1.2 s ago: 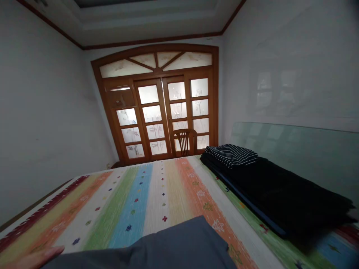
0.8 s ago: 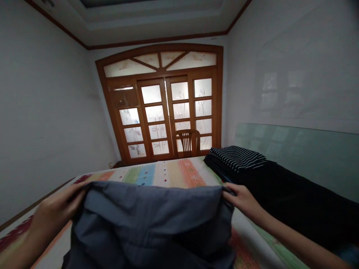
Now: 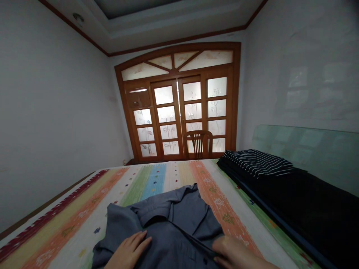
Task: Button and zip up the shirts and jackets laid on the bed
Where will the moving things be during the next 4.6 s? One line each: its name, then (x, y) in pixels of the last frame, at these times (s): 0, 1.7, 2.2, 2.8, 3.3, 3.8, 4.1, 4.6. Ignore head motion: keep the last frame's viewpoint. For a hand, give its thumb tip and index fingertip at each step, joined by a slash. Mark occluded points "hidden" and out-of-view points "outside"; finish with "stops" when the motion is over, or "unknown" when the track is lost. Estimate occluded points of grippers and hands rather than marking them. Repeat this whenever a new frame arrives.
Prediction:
blue-gray button-up shirt: (165, 235) (184, 263) (194, 261) (188, 232) (191, 216) (189, 209) stops
right hand: (220, 263)/(210, 262) (255, 218)/(243, 216) (295, 210)/(277, 203) (203, 203)/(195, 192) (184, 190)/(185, 188) (182, 188)/(183, 186) (183, 191)/(182, 187) (186, 190)/(182, 186)

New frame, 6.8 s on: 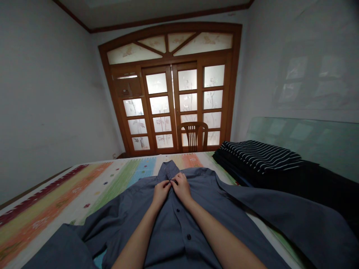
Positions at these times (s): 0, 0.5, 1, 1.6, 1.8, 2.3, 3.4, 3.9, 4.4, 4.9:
left hand: (170, 184)/(172, 182) (169, 184)/(172, 181) (171, 184)/(174, 184) (170, 182)/(169, 187) (169, 182)/(168, 187) (168, 180)/(168, 185) (167, 185)/(167, 192) (171, 186)/(173, 188) (167, 181)/(169, 180) (169, 187)/(169, 193)
right hand: (172, 180)/(171, 183) (174, 178)/(172, 180) (174, 178)/(172, 181) (172, 181)/(170, 183) (171, 181)/(170, 183) (172, 184)/(170, 183) (173, 185)/(169, 184) (180, 177)/(180, 177) (181, 171)/(182, 173) (174, 188)/(178, 195)

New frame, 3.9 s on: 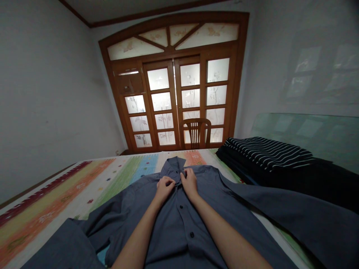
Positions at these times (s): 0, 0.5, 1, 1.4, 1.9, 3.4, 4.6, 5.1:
blue-gray button-up shirt: (182, 217) (182, 215) (181, 213) (181, 214) (181, 214) (182, 215) (182, 216) (188, 227)
left hand: (173, 183)/(176, 185) (169, 178)/(172, 177) (171, 184)/(171, 190) (177, 186)/(174, 193) (180, 190)/(180, 194) (181, 192)/(178, 195) (173, 179)/(172, 183) (178, 203)/(179, 210)
right hand: (183, 174)/(182, 174) (183, 168)/(184, 170) (176, 185)/(180, 192) (181, 187)/(182, 192) (183, 188)/(186, 192) (184, 190)/(184, 194) (178, 197)/(183, 203) (192, 202)/(192, 208)

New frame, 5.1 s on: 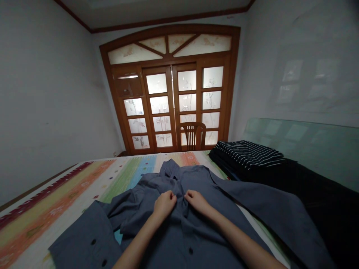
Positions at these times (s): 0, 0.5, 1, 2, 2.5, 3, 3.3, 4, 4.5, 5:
blue-gray button-up shirt: (182, 215) (183, 214) (184, 217) (183, 217) (183, 218) (185, 225) (186, 233) (192, 244) (189, 247) (190, 247)
left hand: (174, 196)/(174, 202) (177, 195)/(178, 202) (178, 199)/(178, 203) (181, 201)/(179, 203) (175, 193)/(173, 196) (176, 193)/(175, 199) (180, 220)/(179, 228) (188, 225)/(185, 228) (187, 222)/(180, 230) (183, 225)/(179, 235)
right hand: (186, 196)/(186, 201) (183, 196)/(180, 199) (183, 196)/(181, 200) (183, 197)/(181, 201) (186, 191)/(187, 193) (176, 221)/(182, 221) (186, 218)/(188, 220) (194, 224)/(202, 232) (189, 234)/(195, 242) (187, 227)/(192, 241)

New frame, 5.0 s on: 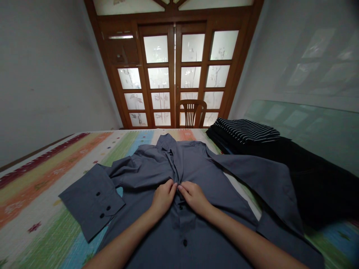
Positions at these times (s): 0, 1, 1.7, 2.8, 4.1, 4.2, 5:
blue-gray button-up shirt: (181, 200) (181, 201) (180, 202) (183, 197) (184, 189) (183, 190) (185, 196)
left hand: (176, 185)/(172, 192) (181, 184)/(177, 193) (170, 174)/(167, 184) (179, 191)/(175, 201) (187, 206)/(182, 208) (187, 204)/(181, 207) (176, 187)/(169, 189)
right hand: (179, 186)/(182, 196) (182, 189)/(183, 197) (184, 183)/(190, 194) (188, 205)/(186, 212) (187, 203)/(187, 214) (187, 203)/(187, 214) (198, 192)/(200, 201)

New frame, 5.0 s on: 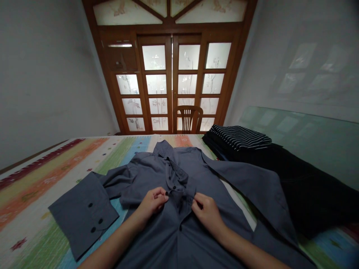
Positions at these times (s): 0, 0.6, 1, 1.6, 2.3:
left hand: (171, 197)/(165, 199) (175, 200)/(168, 203) (175, 201)/(169, 207) (185, 248)/(182, 250) (186, 260)/(181, 263)
right hand: (194, 201)/(196, 211) (170, 244)/(183, 240) (187, 236)/(186, 242) (190, 243)/(200, 253) (194, 257)/(204, 262)

